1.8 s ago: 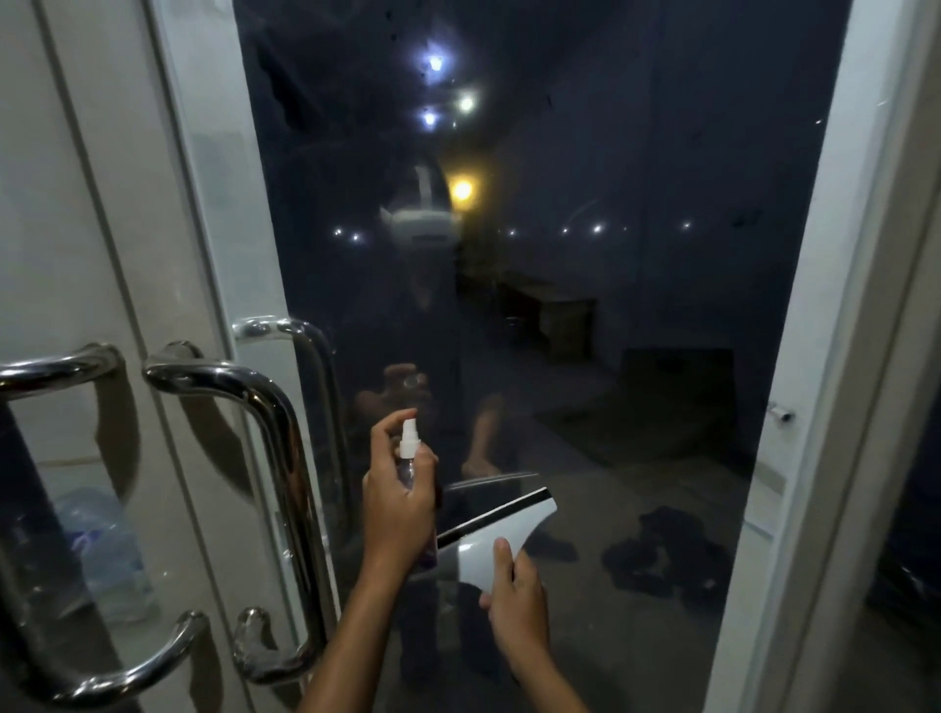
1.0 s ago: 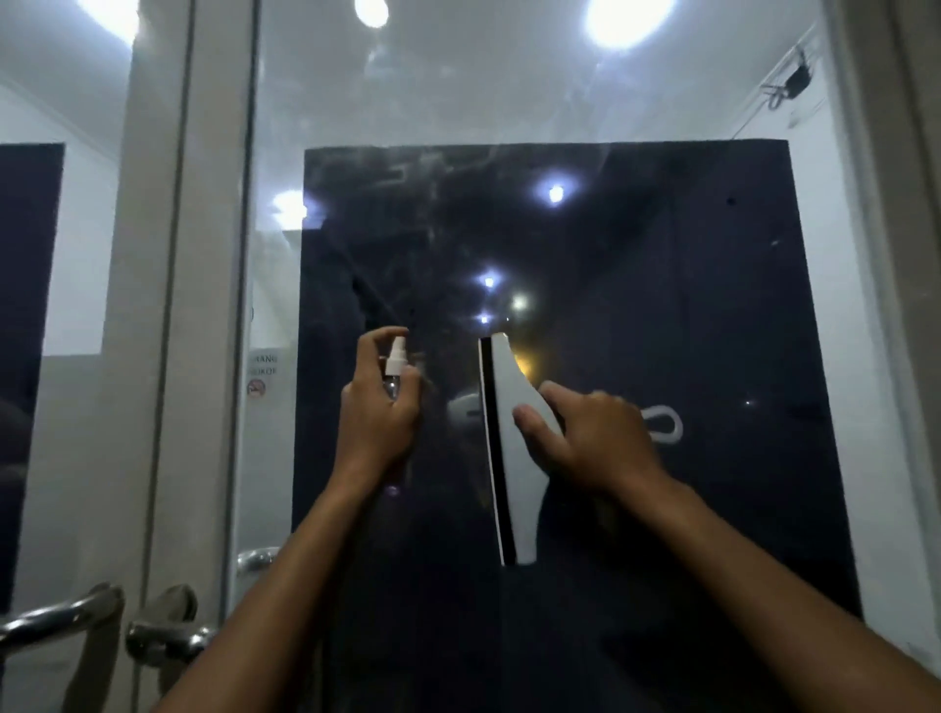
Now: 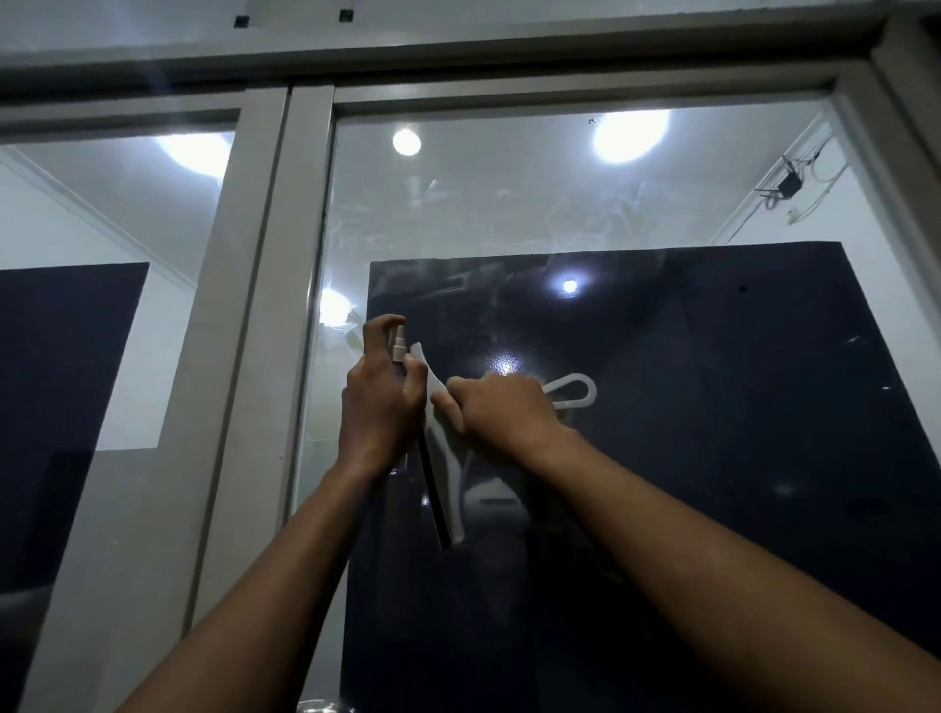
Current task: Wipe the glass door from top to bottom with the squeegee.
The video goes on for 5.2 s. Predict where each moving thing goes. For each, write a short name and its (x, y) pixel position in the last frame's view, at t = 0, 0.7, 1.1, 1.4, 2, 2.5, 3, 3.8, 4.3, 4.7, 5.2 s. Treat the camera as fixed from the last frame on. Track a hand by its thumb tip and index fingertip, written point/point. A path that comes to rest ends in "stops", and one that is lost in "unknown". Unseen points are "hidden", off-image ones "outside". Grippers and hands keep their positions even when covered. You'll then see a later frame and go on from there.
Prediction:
white squeegee: (444, 441) (547, 413) (547, 409) (536, 438) (540, 377) (518, 435) (511, 600) (495, 641) outside outside outside
small clear spray bottle: (398, 368) (421, 389) (429, 415) (420, 424) (401, 458) (418, 467) (390, 543) (346, 681) outside outside outside
left hand: (410, 350)/(403, 318) (433, 370)/(425, 338) (443, 396)/(438, 364) (435, 404)/(426, 371) (419, 437)/(410, 402) (434, 445)/(426, 410) (408, 511)/(397, 473) (371, 642)/(363, 599) (391, 707)/(382, 655) outside outside
right hand: (435, 388)/(462, 402) (548, 363)/(562, 387) (573, 397)/(567, 420) (555, 423)/(543, 450) (561, 364)/(538, 398) (547, 428)/(528, 453) (537, 583)/(512, 607) (534, 641)/(507, 671) outside outside outside

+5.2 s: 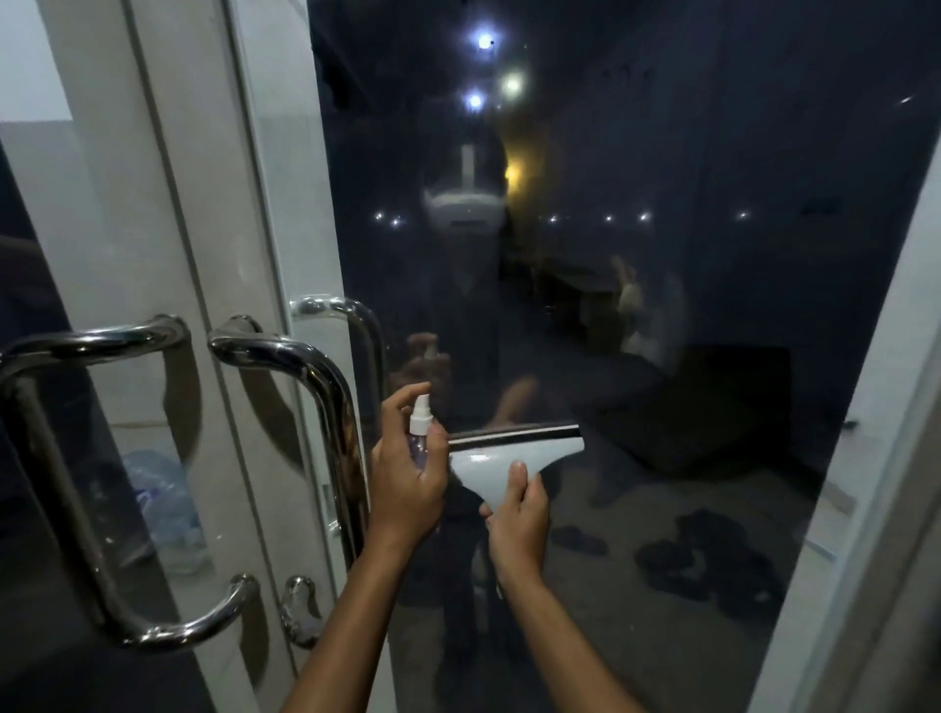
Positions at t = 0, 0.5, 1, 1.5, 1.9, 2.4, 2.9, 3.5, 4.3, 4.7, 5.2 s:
white squeegee: (504, 456) (506, 450) (503, 496) (499, 554) (505, 576) (478, 614) (548, 435) (496, 9) outside outside outside
small clear spray bottle: (419, 444) (417, 431) (427, 472) (422, 553) (421, 576) (438, 615) (450, 368) outside outside outside outside
left hand: (437, 422)/(433, 387) (435, 405)/(426, 370) (445, 451)/(439, 419) (437, 529)/(434, 498) (434, 556)/(433, 524) (451, 594)/(451, 561) (469, 352)/(467, 322) outside outside outside outside
right hand: (520, 464)/(497, 476) (519, 449)/(498, 464) (507, 500)/(490, 504) (507, 554)/(493, 558) (520, 577)/(509, 580) (479, 637)/(491, 602) (560, 438)/(566, 435) outside outside outside outside

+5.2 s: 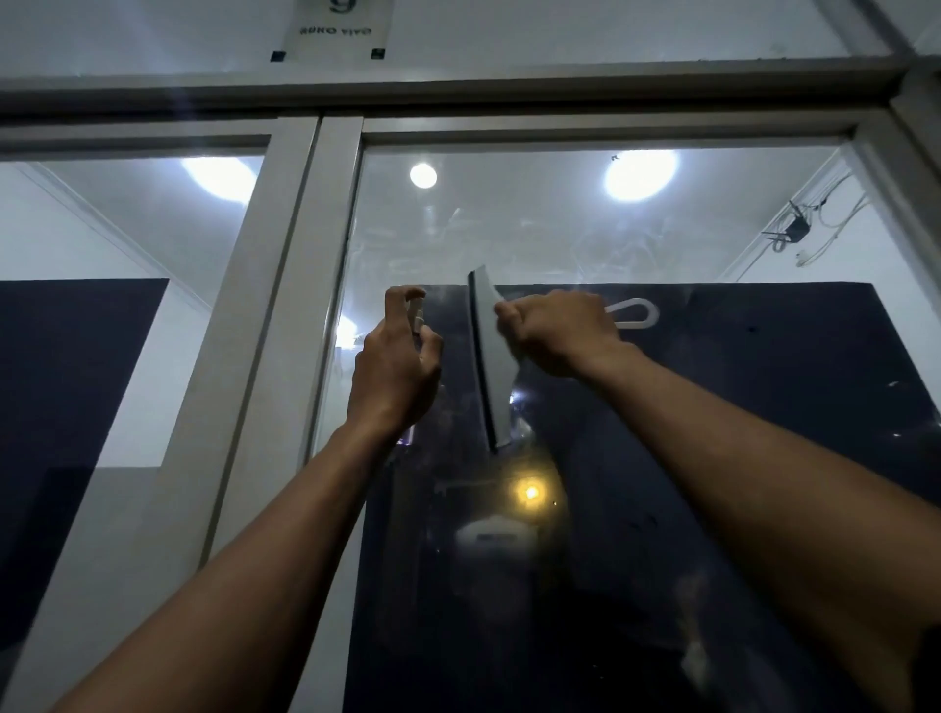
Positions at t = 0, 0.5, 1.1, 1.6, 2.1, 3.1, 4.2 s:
white squeegee: (494, 353) (559, 357) (599, 354) (568, 378) (550, 323) (520, 392) (498, 591)
small clear spray bottle: (416, 338) (421, 356) (438, 367) (450, 382) (428, 375) (410, 454) (349, 654)
left hand: (426, 324)/(420, 291) (429, 341)/(425, 308) (446, 354)/(444, 322) (459, 363)/(455, 332) (436, 357)/(432, 326) (423, 429)/(417, 395) (372, 610)/(364, 561)
right hand: (502, 300)/(516, 317) (582, 309)/(591, 329) (631, 314)/(627, 325) (597, 356)/(584, 391) (569, 319)/(540, 347) (543, 384)/(514, 416) (526, 587)/(498, 618)

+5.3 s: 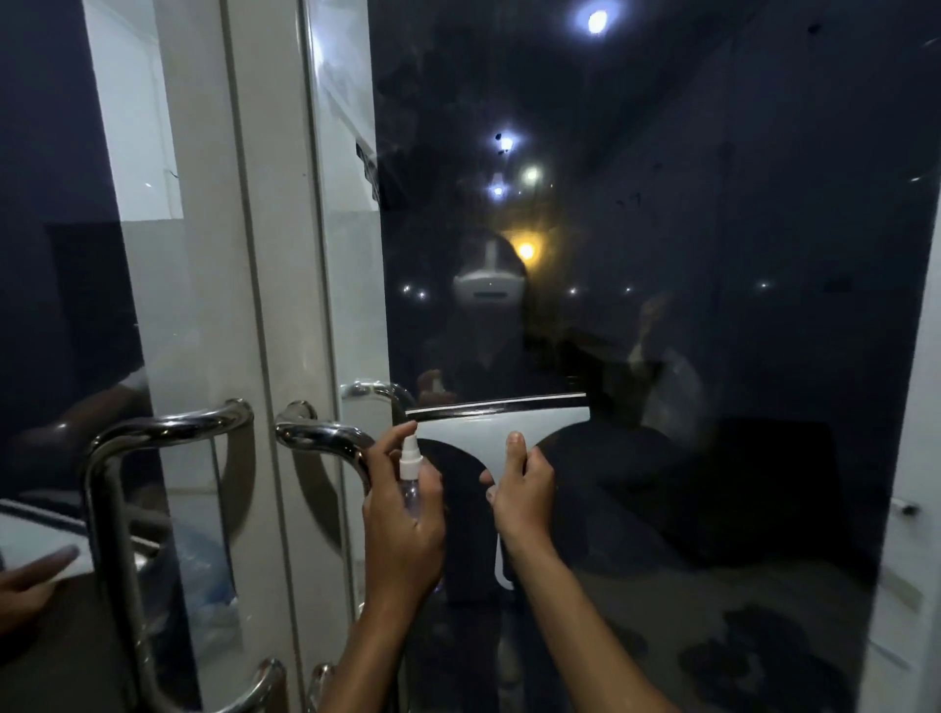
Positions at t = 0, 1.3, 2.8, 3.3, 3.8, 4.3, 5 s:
white squeegee: (497, 429) (506, 542) outside outside outside outside outside
small clear spray bottle: (410, 488) (412, 648) outside outside outside outside outside
left hand: (430, 461)/(422, 424) (433, 618)/(425, 579) outside/(450, 707) outside/(448, 705) outside/(447, 706) outside/(491, 704) outside/(597, 697)
right hand: (516, 432)/(496, 461) (528, 550)/(507, 569) outside outside outside outside outside

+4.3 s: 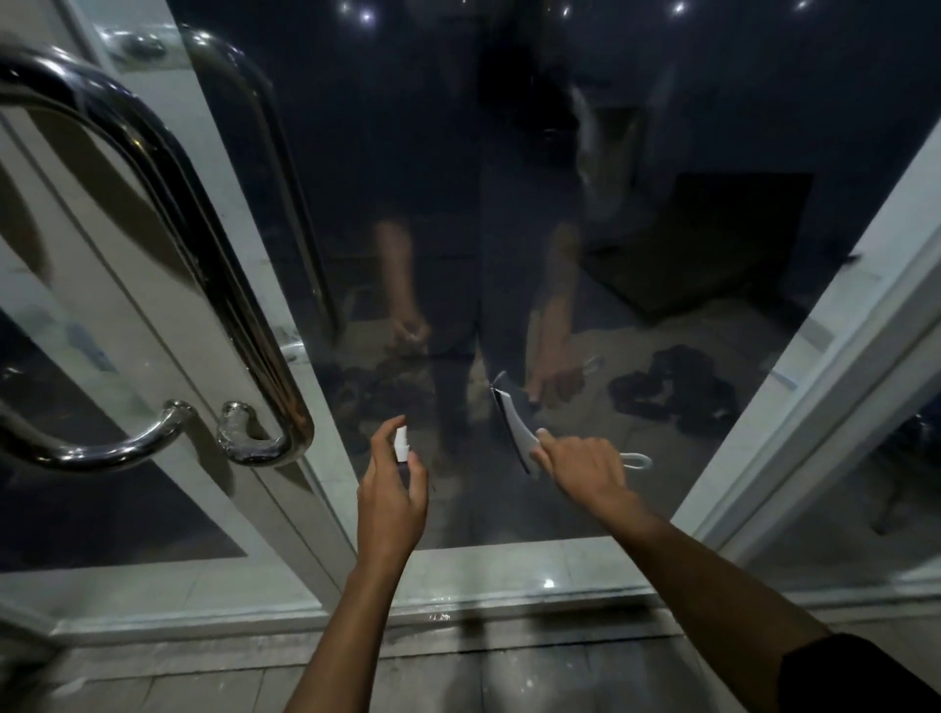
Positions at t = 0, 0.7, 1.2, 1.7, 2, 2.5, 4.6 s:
white squeegee: (519, 434) (589, 432) (678, 428) (688, 439) (688, 478) (737, 525) (755, 654)
small clear spray bottle: (401, 465) (508, 452) (554, 446) (554, 449) (556, 462) (597, 495) (725, 649)
left hand: (413, 455)/(403, 421) (518, 443)/(509, 410) (560, 438)/(555, 406) (560, 443)/(555, 412) (561, 454)/(556, 423) (605, 482)/(601, 473) (737, 651)/(728, 643)
right hand: (539, 443)/(542, 426) (610, 440)/(610, 426) (700, 446)/(695, 445) (703, 453)/(682, 454) (705, 484)/(685, 485) (737, 544)/(733, 550) (755, 672)/(769, 671)

